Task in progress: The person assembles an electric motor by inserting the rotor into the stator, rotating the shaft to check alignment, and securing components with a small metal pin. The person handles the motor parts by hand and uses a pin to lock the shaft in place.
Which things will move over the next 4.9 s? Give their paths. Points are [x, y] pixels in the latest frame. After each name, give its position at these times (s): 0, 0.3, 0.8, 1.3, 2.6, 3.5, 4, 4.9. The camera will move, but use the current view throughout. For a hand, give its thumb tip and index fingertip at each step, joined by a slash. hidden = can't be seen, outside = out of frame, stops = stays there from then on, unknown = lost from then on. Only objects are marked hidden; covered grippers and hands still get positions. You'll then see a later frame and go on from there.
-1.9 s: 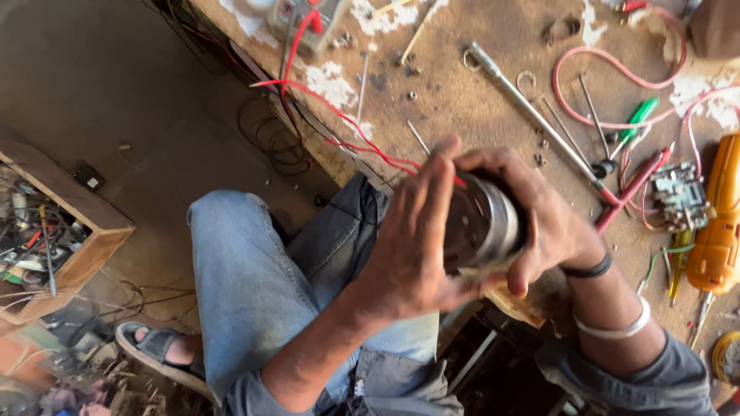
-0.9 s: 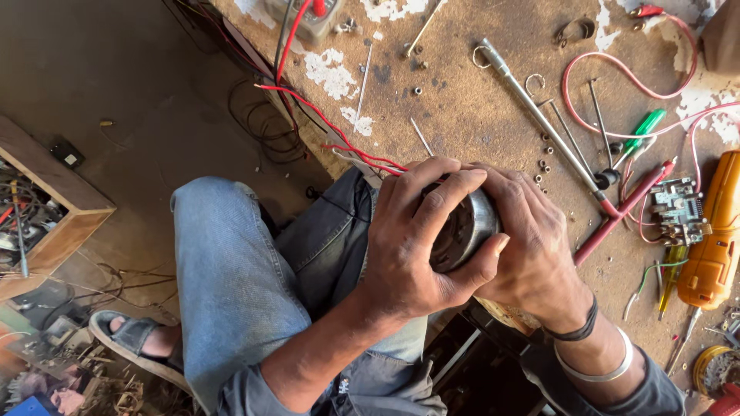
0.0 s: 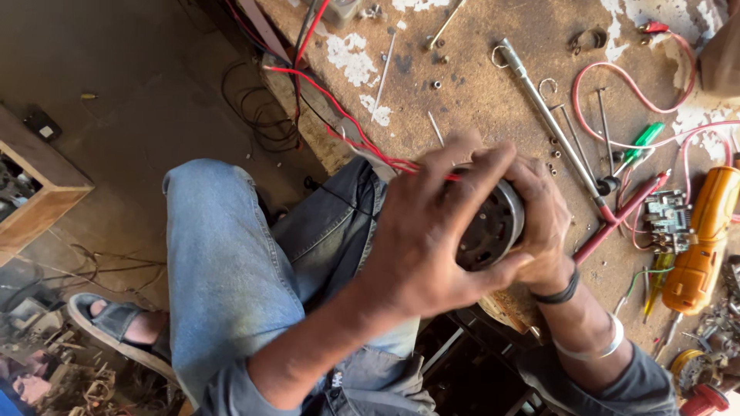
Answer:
black cylindrical electric motor with red wires: [480, 218] [480, 215] [477, 214] [479, 215] [469, 200] [480, 189] [478, 197] [468, 213]
left hand: [521, 259]/[494, 157] [518, 239]/[484, 160] [522, 237]/[478, 159] [513, 241]/[484, 163] [493, 237]/[461, 159] [468, 251]/[451, 186] [493, 247]/[502, 129] [456, 277]/[521, 164]
right hand: [460, 206]/[501, 155] [460, 202]/[492, 145] [456, 211]/[492, 155] [466, 226]/[484, 153] [539, 186]/[523, 168] [465, 242]/[536, 132] [487, 250]/[505, 135] [497, 289]/[513, 168]

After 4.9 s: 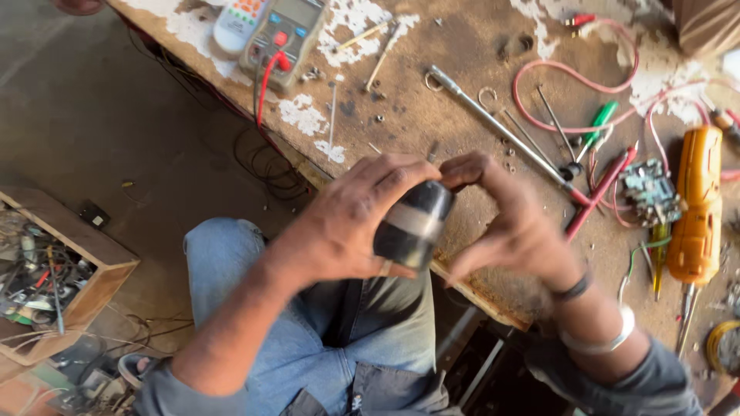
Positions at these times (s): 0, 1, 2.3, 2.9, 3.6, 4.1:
black cylindrical electric motor with red wires: [413, 223] [403, 181] [400, 154] stops
left hand: [420, 282]/[442, 173] [354, 215]/[439, 137] [429, 186]/[353, 133] [427, 193]/[355, 136] [432, 189]/[354, 138] [425, 185]/[354, 137]
right hand: [445, 287]/[436, 178] [460, 188]/[454, 187] [449, 179]/[447, 167] [446, 186]/[445, 222] [449, 175]/[440, 210] [443, 189]/[448, 177]

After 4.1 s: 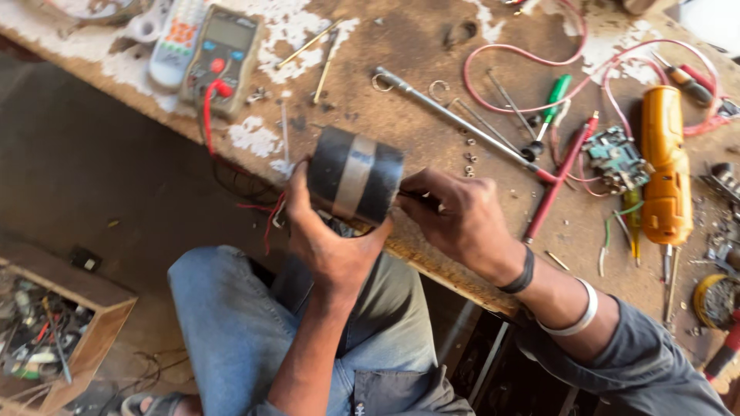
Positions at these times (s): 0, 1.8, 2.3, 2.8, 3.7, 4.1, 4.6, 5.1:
black cylindrical electric motor with red wires: [355, 176] [347, 176] [330, 175] [344, 176] [355, 163] stops
right hand: [403, 200]/[406, 187] [389, 218]/[388, 206] [382, 208]/[384, 198] [405, 210]/[405, 196] [407, 183]/[406, 190] [414, 180]/[414, 220] [415, 173]/[408, 217] [409, 194]/[403, 201]

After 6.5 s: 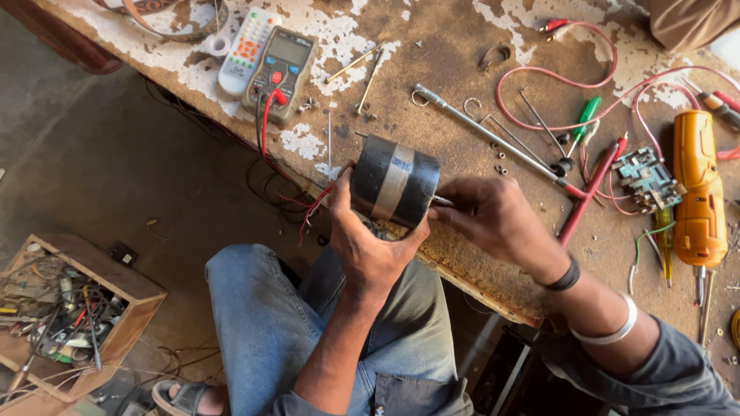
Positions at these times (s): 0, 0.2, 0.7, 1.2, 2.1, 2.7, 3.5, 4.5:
black cylindrical electric motor with red wires: [394, 181] [393, 178] [393, 179] [394, 179] [413, 199] [384, 166] [376, 173] [369, 172]
left hand: [426, 207]/[345, 169] [428, 209]/[345, 170] [427, 207]/[346, 170] [425, 205]/[345, 171] [381, 241]/[388, 143] [409, 209]/[341, 149] [415, 193]/[325, 176] [412, 194]/[326, 169]
right hand: [431, 216]/[431, 201] [438, 212]/[434, 211] [438, 199]/[440, 215] [444, 184]/[438, 200] [426, 267]/[431, 155] [522, 145]/[520, 138] [423, 207]/[429, 200] [491, 173]/[491, 165]

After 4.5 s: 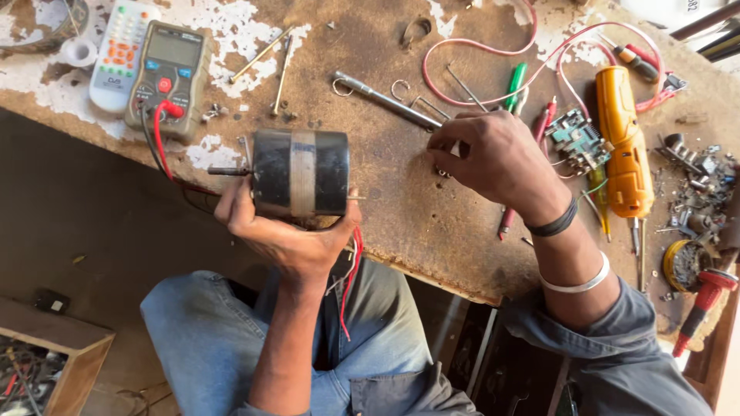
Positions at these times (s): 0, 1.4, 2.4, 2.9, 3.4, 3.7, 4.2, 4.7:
small metal nut: hidden hidden [439, 158] [402, 176] [372, 178] stops
right hand: [433, 154]/[431, 146] [369, 190]/[368, 179] [443, 165]/[434, 154] [410, 177]/[407, 170] [376, 191]/[380, 172] [375, 186]/[380, 171] [375, 186]/[378, 171] [373, 174]/[375, 167]

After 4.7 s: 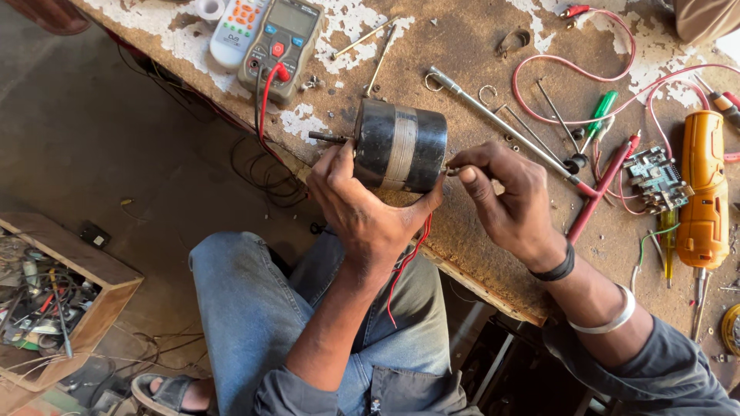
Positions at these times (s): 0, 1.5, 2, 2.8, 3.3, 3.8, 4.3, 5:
small metal nut: [454, 172] [454, 172] [451, 174] [453, 174] [451, 174] [445, 175] [440, 174] [433, 179]
left hand: [440, 171]/[351, 143] [438, 172]/[348, 138] [433, 172]/[344, 137] [433, 174]/[343, 138] [433, 172]/[343, 137] [431, 175]/[341, 141] [427, 177]/[336, 142] [429, 184]/[334, 145]
right hand: [458, 170]/[458, 163] [451, 181]/[459, 168] [451, 176]/[458, 170] [476, 184]/[451, 170] [476, 191]/[450, 167] [470, 194]/[451, 166] [470, 194]/[447, 168] [433, 200]/[441, 177]

